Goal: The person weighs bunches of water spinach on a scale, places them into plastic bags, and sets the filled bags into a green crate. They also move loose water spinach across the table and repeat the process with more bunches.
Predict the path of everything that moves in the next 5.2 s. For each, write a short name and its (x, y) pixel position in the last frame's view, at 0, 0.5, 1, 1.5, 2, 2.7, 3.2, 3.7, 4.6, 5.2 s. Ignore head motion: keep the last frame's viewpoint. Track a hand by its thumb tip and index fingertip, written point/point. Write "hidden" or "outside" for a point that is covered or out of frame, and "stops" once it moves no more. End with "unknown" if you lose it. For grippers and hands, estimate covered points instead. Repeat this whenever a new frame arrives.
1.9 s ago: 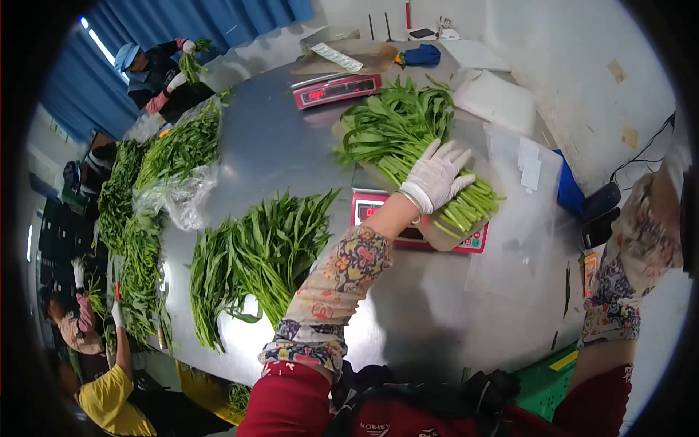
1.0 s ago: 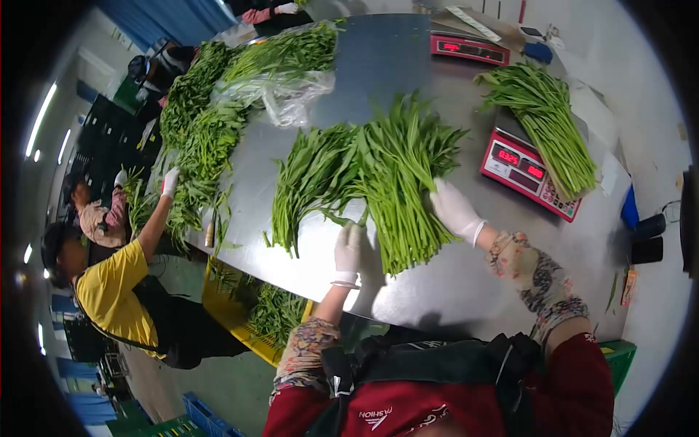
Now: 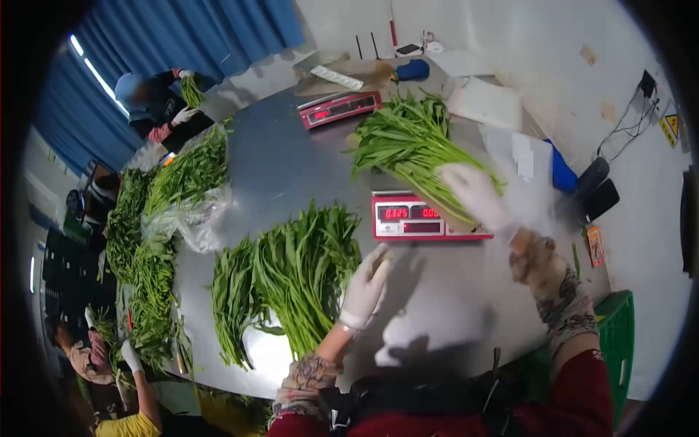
bunch of water spinach: (421, 151) (418, 154) (429, 308) (407, 323) (387, 364) (560, 348) (526, 377) (525, 356) (513, 374) (468, 375)
translucent brown plastic sheet: (450, 213) (433, 211) hidden hidden hidden (548, 335) (510, 378) (507, 361) (501, 367) (454, 368)
clear plastic bag with label: (524, 180) (524, 180) (524, 180) (524, 180) (524, 180) (524, 180) (526, 200) (523, 230) (527, 361) (466, 360)
left hand: (385, 263)/(380, 246) (397, 148)/(382, 150) (429, 334)/(386, 282) (411, 328)/(392, 293) (412, 373)/(405, 348) (484, 280)/(482, 249) (519, 257)/(514, 252) (504, 284)/(503, 281) (500, 419)/(508, 417) (452, 390)/(470, 377)
right hand: (444, 179)/(437, 179) (443, 138)/(430, 127) (441, 348)/(435, 323) (449, 349)/(425, 343) (455, 340)/(408, 322) (546, 391)/(579, 349) (501, 436)/(543, 406) (503, 418)/(542, 389) (492, 424)/(527, 404) (468, 436)/(494, 407)

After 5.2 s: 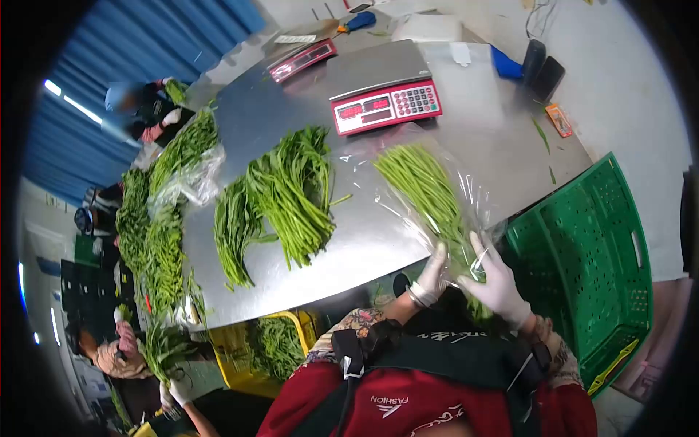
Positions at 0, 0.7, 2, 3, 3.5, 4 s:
bunch of water spinach: (442, 219) (416, 214) (348, 111) (395, 110) (412, 189) (381, 193)
translucent brown plastic sheet: (431, 224) (407, 223) (378, 157) (389, 73) (391, 55) (384, 72)
clear plastic bag with label: (435, 202) (414, 215) (361, 144) (404, 112) (400, 180) (368, 182)
left hand: (434, 243)/(453, 235) (443, 274)/(461, 279) (357, 165)/(321, 88) (378, 75)/(380, 62) (414, 283)/(435, 269) (415, 271)/(415, 281)
right hand: (465, 290)/(479, 242) (450, 271)/(442, 251) (394, 107)/(394, 96) unknown

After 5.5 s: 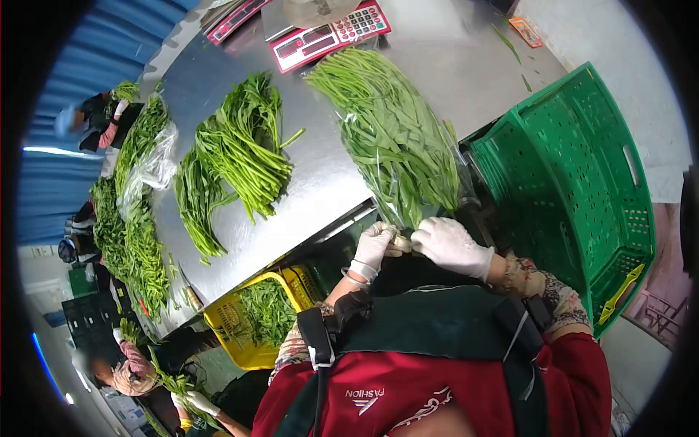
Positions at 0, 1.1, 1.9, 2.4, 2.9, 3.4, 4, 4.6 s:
bunch of water spinach: (388, 137) (393, 139) (387, 132) (366, 115) (455, 91) (615, 139) (574, 130) (564, 130)
clear plastic bag with label: (391, 142) (396, 142) (388, 136) (367, 117) (455, 91) (615, 139) (574, 130) (564, 130)
left hand: (392, 226)/(396, 230) (406, 203)/(403, 201) (369, 214)/(374, 211) (326, 177)/(330, 179) (409, 143)/(406, 135) (580, 144)/(573, 119) (556, 133)/(555, 116) (452, 120)/(450, 109)
right hand: (417, 248)/(420, 244) (414, 225)/(421, 228) (466, 166)/(463, 166) (430, 143)/(430, 137) (502, 70)/(474, 54) (652, 174)/(646, 163) (551, 154)/(553, 149) (591, 130)/(583, 131)

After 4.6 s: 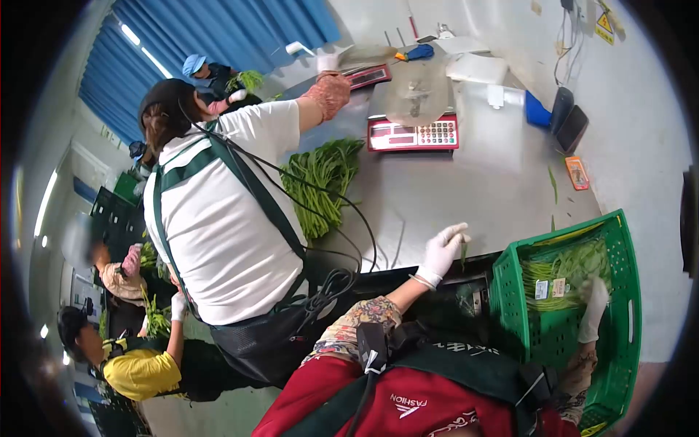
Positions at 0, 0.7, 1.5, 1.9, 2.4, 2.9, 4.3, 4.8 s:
bunch of water spinach: (566, 273) (579, 266) stops
bunch of water spinach: (322, 184) (322, 184) (316, 180) (319, 172) (367, 20) (416, 86) (409, 88) (409, 88)
clear plastic bag with label: (566, 273) (579, 266) stops
small bunch of water spinach: (266, 203) (266, 203) (266, 203) (266, 203) (266, 203) (266, 203) (266, 203) (261, 218)
handful of water spinach: hidden hidden hidden hidden hidden hidden (303, 147) (266, 190)
left hand: (460, 236)/(464, 227) (281, 257)/(275, 255) (309, 203)/(304, 208) (316, 185)/(318, 186) (345, 43)/(333, 34) (405, 95)/(392, 96) (322, 223)/(324, 214) (245, 231)/(240, 230)
right hand: (595, 278)/(588, 278) (428, 202)/(427, 207) (305, 198)/(312, 190) (310, 177)/(313, 178) (343, 36)/(351, 32) (422, 90)/(426, 89) (328, 141)/(334, 140) (260, 223)/(266, 212)

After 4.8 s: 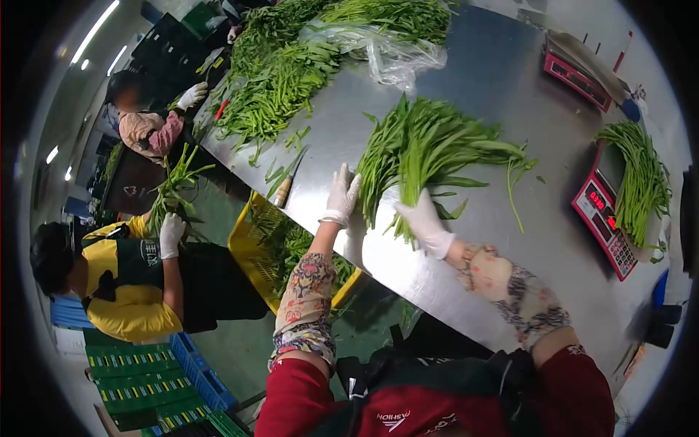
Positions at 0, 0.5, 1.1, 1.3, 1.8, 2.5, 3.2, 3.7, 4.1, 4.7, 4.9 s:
bunch of water spinach: (639, 180) (639, 180) (639, 180) (639, 180) (639, 180) (637, 185) (643, 202) (567, 298) (560, 298) (552, 299) (552, 299)
translucent brown plastic sheet: (649, 214) (649, 214) (649, 214) (649, 214) (649, 214) (657, 234) (655, 244) (540, 328) (554, 321) (545, 331) (545, 332)
small bunch of water spinach: (382, 158) (430, 147) (450, 170) (447, 165) stops
handful of water spinach: (437, 153) (456, 148) hidden hidden hidden hidden hidden hidden hidden hidden hidden
left hand: (361, 179)/(348, 165) (421, 208)/(404, 185) (477, 232)/(449, 208) (554, 232)/(551, 199) (621, 156)/(610, 163) (623, 152)/(612, 155) (642, 192)/(627, 155) (545, 296)/(572, 244) (543, 294)/(576, 278) (511, 283)/(508, 276) (513, 290)/(506, 284)
right hand: (401, 200)/(415, 182) (425, 210)/(438, 190) (512, 232)/(510, 226) (563, 247)/(559, 243) (650, 217)/(647, 223) (655, 201)/(649, 210) (642, 239)/(638, 235) (537, 362)/(534, 352) (564, 323)/(575, 291) (558, 328)/(568, 304) (558, 328)/(568, 305)

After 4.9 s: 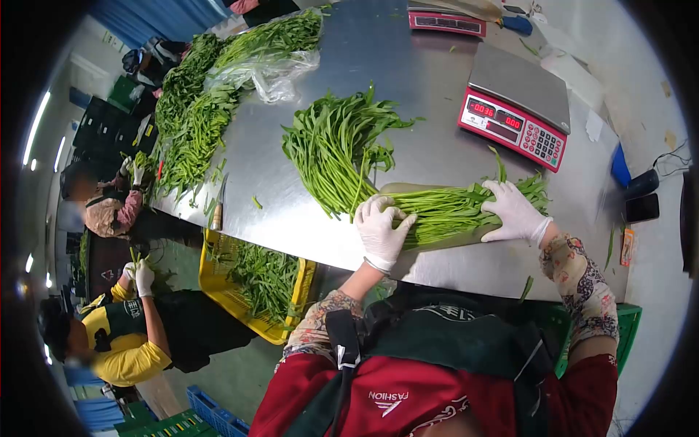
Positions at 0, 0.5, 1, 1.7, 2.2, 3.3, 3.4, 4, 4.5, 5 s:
bunch of water spinach: (459, 211) (462, 216) (464, 217) (467, 212) (528, 277) (546, 336) (543, 337) (527, 338) (543, 331) (555, 318)
translucent brown plastic sheet: (448, 239) (451, 245) (455, 249) (468, 219) (515, 280) (531, 334) (528, 335) (512, 338) (530, 330) (538, 326)
clear plastic bag with label: (590, 153) (590, 153) (590, 153) (590, 153) (590, 153) (571, 216) (563, 215) (563, 219) (573, 207) (561, 231)
left hand: (412, 218)/(401, 215) (396, 213)/(389, 212) (434, 187)/(417, 156) (466, 207)/(462, 193) (543, 184)/(550, 160) (549, 257)/(556, 246) (547, 250)/(547, 243) (541, 250)/(540, 245) (565, 256)/(563, 250) (562, 296)/(562, 292)
right hand: (487, 239)/(488, 211) (488, 243)/(490, 216) (488, 248)/(490, 218) (486, 222)/(469, 193) (519, 329)/(545, 297) (508, 386)/(536, 373) (505, 388)/(533, 375) (494, 391)/(524, 374) (509, 377)/(538, 367) (525, 362)/(552, 354)

